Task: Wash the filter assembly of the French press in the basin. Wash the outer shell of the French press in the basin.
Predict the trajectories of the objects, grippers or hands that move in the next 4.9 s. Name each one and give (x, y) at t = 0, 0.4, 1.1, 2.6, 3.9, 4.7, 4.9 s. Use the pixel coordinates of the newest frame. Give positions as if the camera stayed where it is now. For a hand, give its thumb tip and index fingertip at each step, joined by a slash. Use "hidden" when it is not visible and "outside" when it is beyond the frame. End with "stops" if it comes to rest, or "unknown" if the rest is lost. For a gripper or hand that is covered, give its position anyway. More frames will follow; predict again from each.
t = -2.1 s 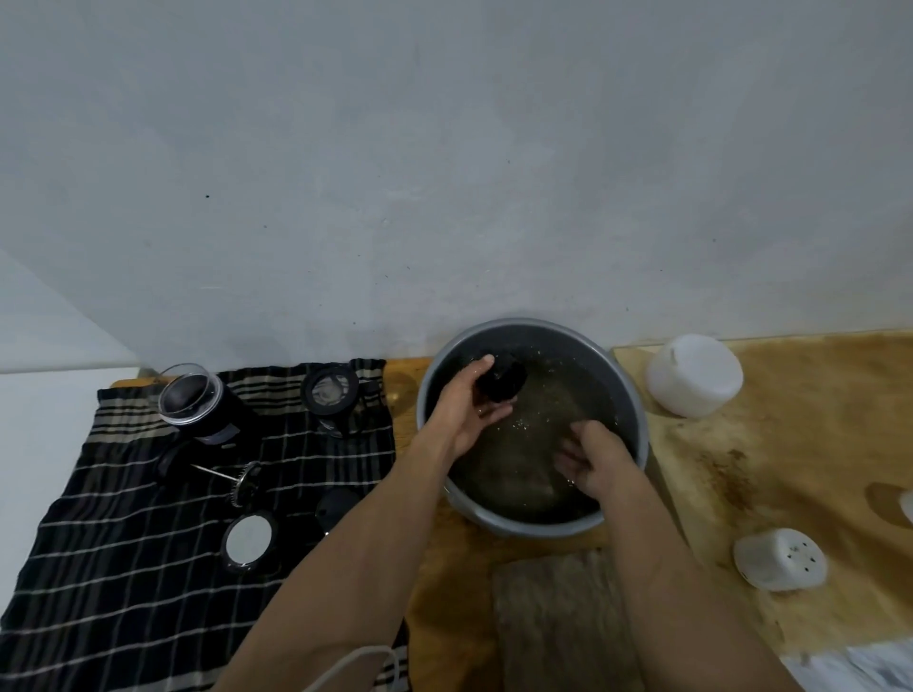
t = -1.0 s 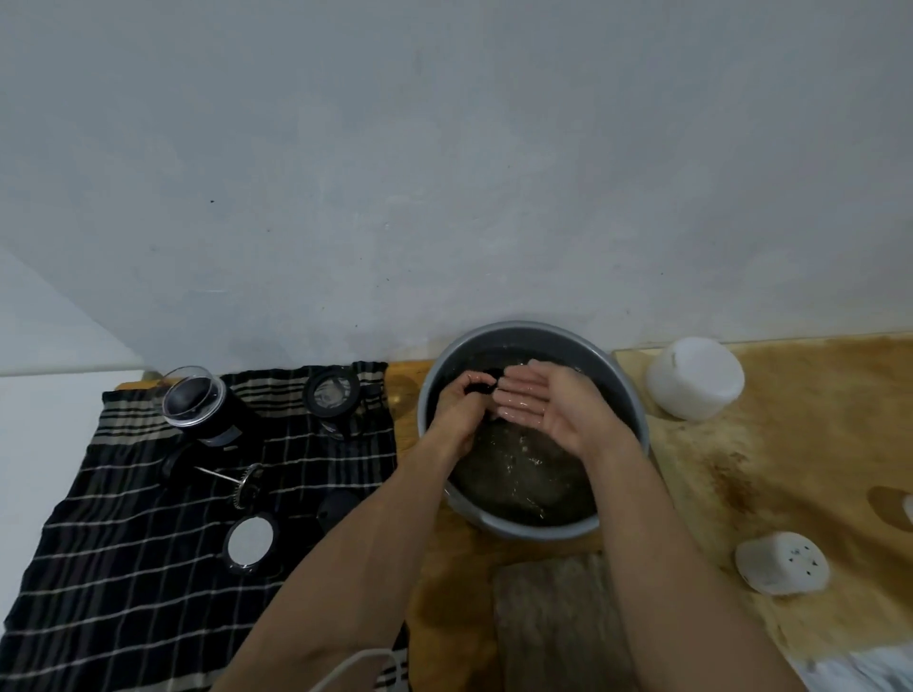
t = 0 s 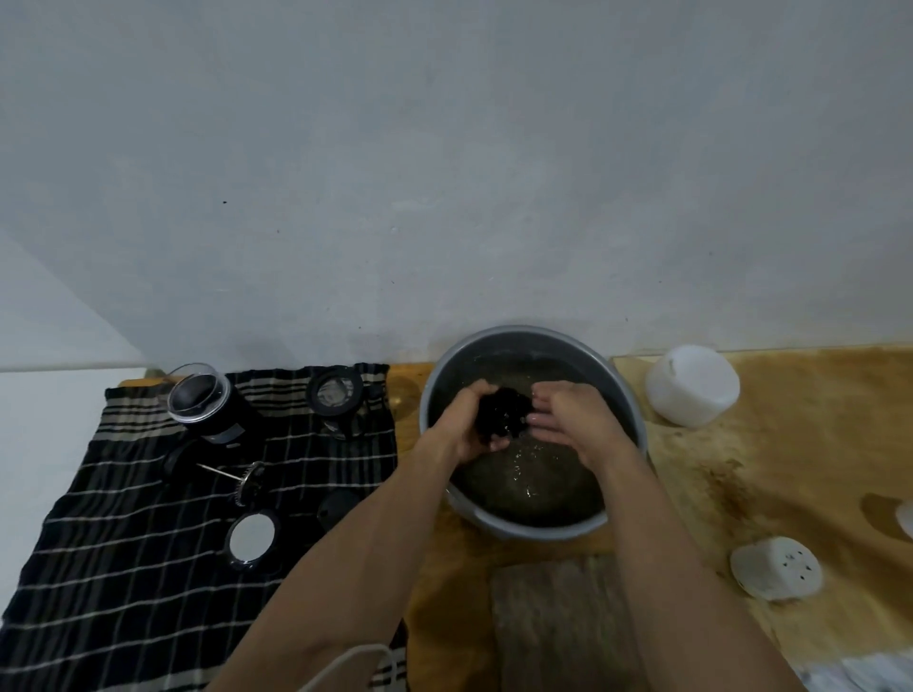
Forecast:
small round black filter cup: (504, 412) (522, 382) (533, 384) (544, 391) (150, 573) (174, 557) (174, 557)
black cylindrical shell with clear top: (213, 407) (213, 407) (213, 407) (213, 407) (213, 407) (202, 381) (218, 332)
left hand: (499, 389)/(508, 401) (534, 389)/(528, 357) (548, 409)/(512, 337) (528, 386)/(525, 383) (158, 568)/(155, 562) (206, 421)/(191, 370) (161, 344)/(177, 334)
right hand: (536, 395)/(527, 390) (513, 406)/(533, 364) (524, 416)/(554, 371) (522, 427)/(556, 367) (185, 553)/(186, 529) (156, 400)/(177, 341) (196, 288)/(234, 261)

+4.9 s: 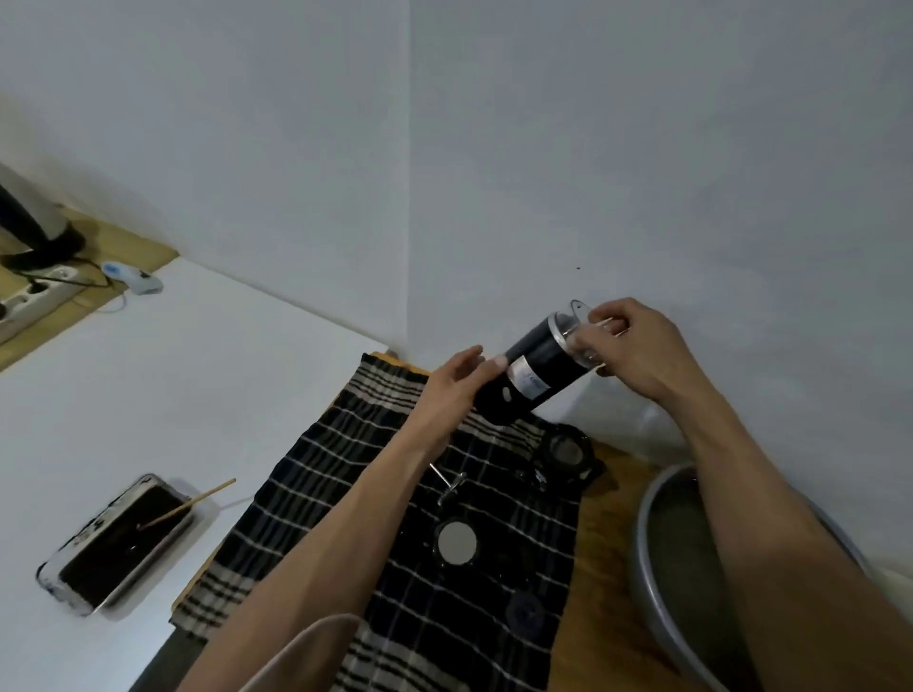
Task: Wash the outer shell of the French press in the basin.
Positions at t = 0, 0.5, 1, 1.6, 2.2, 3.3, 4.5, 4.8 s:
black cylindrical shell with clear top: (538, 365) (756, 506) (724, 555) (717, 558) (760, 557) (721, 563) (794, 555) (764, 544)
left hand: (505, 360)/(499, 350) (708, 474)/(721, 496) (699, 503)/(679, 511) (698, 510)/(690, 527) (765, 503)/(753, 488) (699, 494)/(673, 505) (816, 516)/(828, 491) (752, 485)/(745, 491)
right hand: (570, 335)/(585, 318) (860, 506)/(837, 510) (807, 565)/(792, 575) (796, 571)/(787, 572) (792, 639)/(823, 585) (794, 582)/(777, 579) (873, 607)/(831, 578) (883, 600)/(844, 565)

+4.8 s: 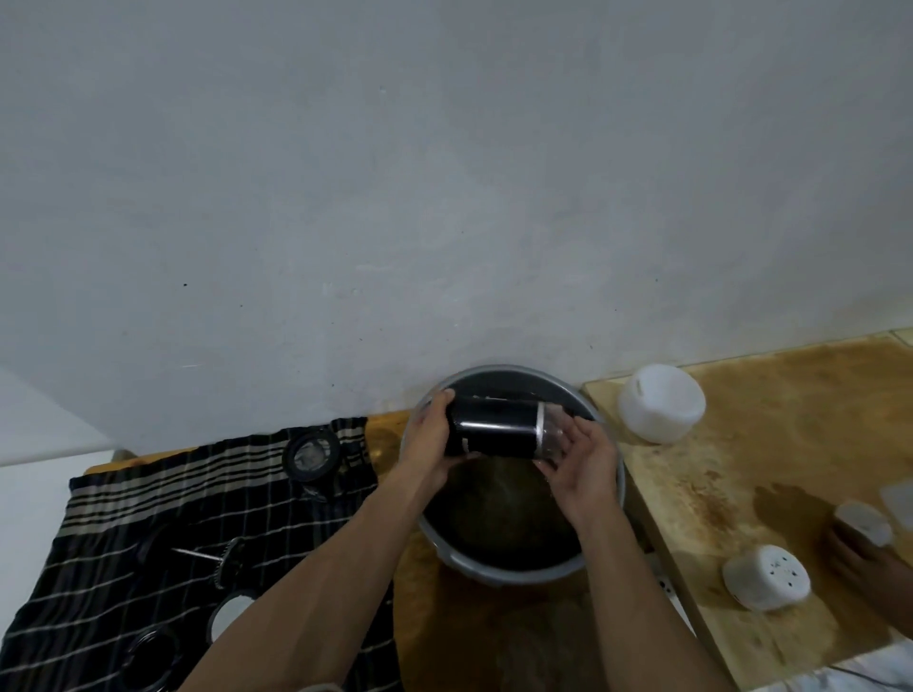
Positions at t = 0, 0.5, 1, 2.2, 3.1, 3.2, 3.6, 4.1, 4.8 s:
black cylindrical shell with clear top: (499, 428) (514, 418) (493, 429) (511, 454) (509, 433) (511, 428) (524, 439) (522, 402) (507, 379)
left hand: (459, 393)/(462, 398) (480, 400)/(500, 430) (453, 422)/(466, 419) (476, 422)/(482, 438) (502, 383)/(487, 402) (508, 380)/(494, 397) (508, 393)/(499, 412) (478, 398)/(485, 421) (532, 449)/(499, 385)
right hand: (568, 421)/(546, 409) (492, 445)/(515, 368) (501, 445)/(517, 396) (540, 433)/(555, 439) (520, 457)/(526, 425) (506, 479)/(524, 424) (536, 491)/(551, 430) (508, 424)/(546, 354) (485, 396)/(516, 328)

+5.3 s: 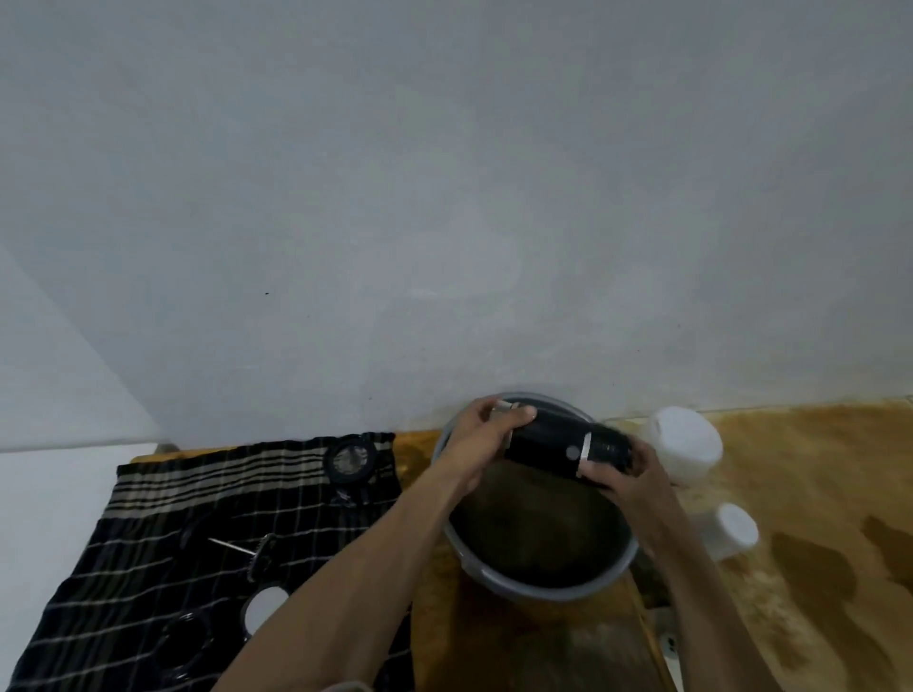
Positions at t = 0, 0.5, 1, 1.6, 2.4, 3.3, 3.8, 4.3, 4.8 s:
black cylindrical shell with clear top: (559, 444) (568, 421) (562, 401) (561, 422) (329, 358) (265, 451) (262, 458) (250, 447) (250, 447)
beige towel: (578, 659) (578, 659) (578, 659) (578, 659) (578, 659) (578, 659) (578, 659) (578, 659) outside
left hand: (543, 408)/(513, 403) (602, 434)/(563, 376) (596, 421)/(564, 364) (585, 437)/(559, 385) (336, 356)/(318, 316) (244, 463)/(232, 425) (236, 473)/(215, 425) (319, 527)/(313, 538) outside/(550, 632)
right hand: (573, 467)/(596, 436) (535, 478)/(567, 429) (525, 461)/(561, 402) (523, 479)/(558, 421) (300, 411)/(323, 361) (247, 504)/(269, 456) (268, 501)/(288, 470) (365, 532)/(360, 517) (611, 664)/(627, 652)

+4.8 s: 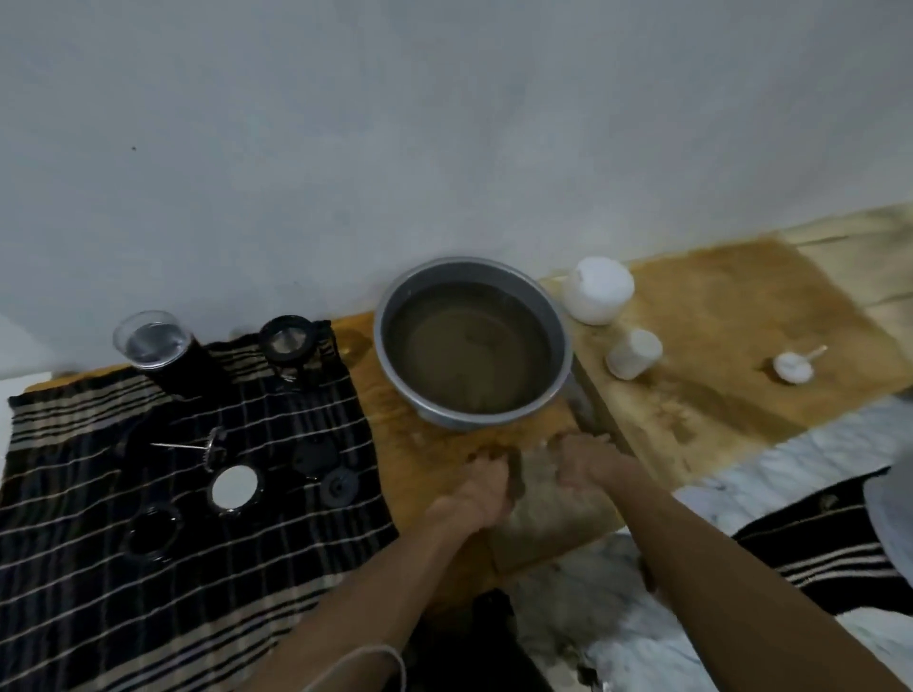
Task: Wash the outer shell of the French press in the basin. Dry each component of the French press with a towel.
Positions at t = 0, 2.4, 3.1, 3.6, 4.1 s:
glass French press beaker with black frame: (292, 351) (291, 373) (287, 365) (297, 365) (271, 388)
beige towel: (549, 502) hidden hidden (343, 355) (240, 354)
left hand: (510, 497)/(502, 455) (306, 364)/(273, 350) (276, 383)/(273, 383) (286, 374)/(289, 381) (223, 366)/(241, 388)

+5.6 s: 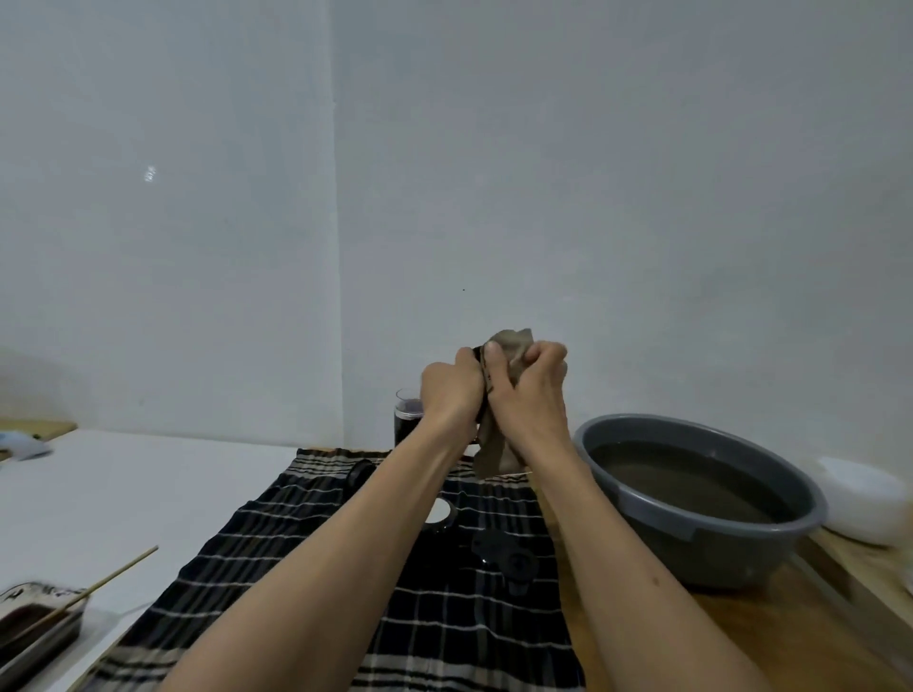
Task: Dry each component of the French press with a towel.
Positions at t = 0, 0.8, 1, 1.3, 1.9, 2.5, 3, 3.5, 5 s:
glass French press beaker with black frame: (482, 392) (479, 361) (468, 356) (487, 376) (496, 383) (467, 352) (449, 352) (445, 330) (463, 375)
beige towel: (505, 392) (500, 375) (470, 404) (486, 410) (535, 382) (502, 410) (493, 425) (516, 441) (494, 466)
left hand: (462, 357)/(476, 378) (455, 322)/(466, 342) (424, 337)/(431, 344) (451, 341)/(450, 348) (445, 320)/(448, 346) (399, 341)/(430, 358) (408, 369)/(426, 360) (386, 330)/(407, 337) (431, 316)/(462, 324)
right hand: (490, 343)/(519, 357) (505, 312)/(503, 330) (468, 378)/(501, 349) (519, 351)/(491, 367) (520, 327)/(493, 347) (522, 382)/(487, 391) (524, 341)/(467, 385) (591, 404)/(535, 404) (489, 456)/(456, 380)

